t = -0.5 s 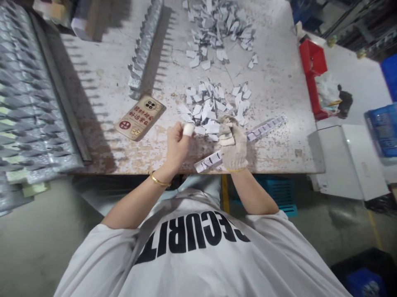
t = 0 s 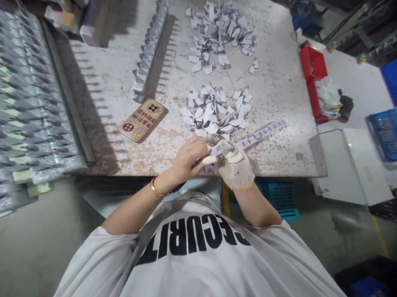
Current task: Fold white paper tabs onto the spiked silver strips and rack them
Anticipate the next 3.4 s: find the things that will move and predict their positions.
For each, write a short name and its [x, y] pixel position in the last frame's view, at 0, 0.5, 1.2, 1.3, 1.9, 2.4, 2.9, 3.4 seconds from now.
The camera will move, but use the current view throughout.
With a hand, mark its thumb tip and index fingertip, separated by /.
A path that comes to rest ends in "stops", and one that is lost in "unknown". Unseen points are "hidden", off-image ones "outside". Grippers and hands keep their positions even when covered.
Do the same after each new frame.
long slotted strip with white tabs: [243, 144] [243, 144] [237, 146] [236, 144] [234, 146] [237, 148] [240, 149] [240, 149]
small white paper-covered tab: [218, 151] [218, 159] [213, 162] [212, 162] [211, 164] hidden hidden hidden
small white paper-covered tab: hidden hidden hidden hidden hidden [213, 132] [210, 138] [209, 142]
left hand: [215, 157]/[200, 159] [218, 162]/[210, 167] [206, 173]/[199, 170] [206, 173]/[199, 170] [203, 175]/[196, 172] [207, 186]/[192, 176] [202, 150]/[197, 144] [203, 150]/[200, 141]

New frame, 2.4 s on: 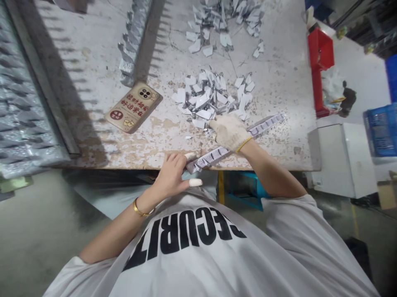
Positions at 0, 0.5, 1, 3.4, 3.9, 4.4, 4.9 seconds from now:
small white paper-covered tab: [210, 124] [207, 130] [206, 134] [223, 151] [218, 152] [225, 152] [218, 153]
left hand: [203, 181]/[188, 170] [199, 143]/[193, 136] [200, 143]/[196, 133] [223, 152]/[208, 155] [220, 147]/[212, 148] [230, 154]/[219, 152] [207, 175]/[196, 162]

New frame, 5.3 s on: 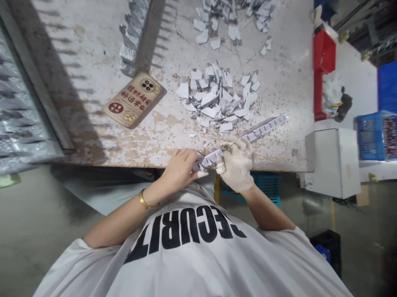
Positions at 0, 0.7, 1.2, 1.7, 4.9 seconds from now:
long slotted strip with white tabs: [242, 141] [237, 147] [241, 144] stops
small white paper-covered tab: hidden hidden [233, 111] [219, 124] [236, 144]
left hand: [206, 170]/[198, 161] [206, 172]/[196, 163] [199, 159]/[191, 154] [227, 132]/[213, 127] [208, 135]/[199, 144]
right hand: [219, 154]/[218, 156] [228, 131]/[225, 125] [227, 121]/[225, 107] [222, 111]/[225, 114] [241, 145]/[236, 149]

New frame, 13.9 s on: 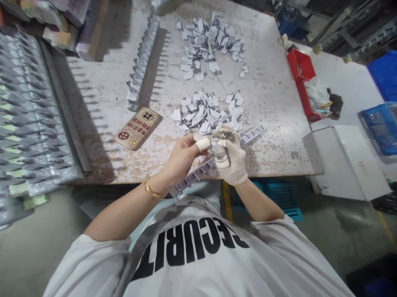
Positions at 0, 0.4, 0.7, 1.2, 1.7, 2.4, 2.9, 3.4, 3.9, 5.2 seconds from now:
small white paper-covered tab: [213, 144] [216, 152] [222, 155] [215, 158] [218, 160] [218, 161] [217, 163] [217, 162] hidden hidden
left hand: [211, 143]/[203, 143] [219, 151]/[210, 150] [213, 157]/[207, 148] [202, 169]/[198, 169] [200, 168]/[191, 173] [198, 167]/[194, 173] [197, 168]/[193, 174] [197, 168]/[194, 174] [193, 155]/[195, 156] [212, 143]/[192, 151]

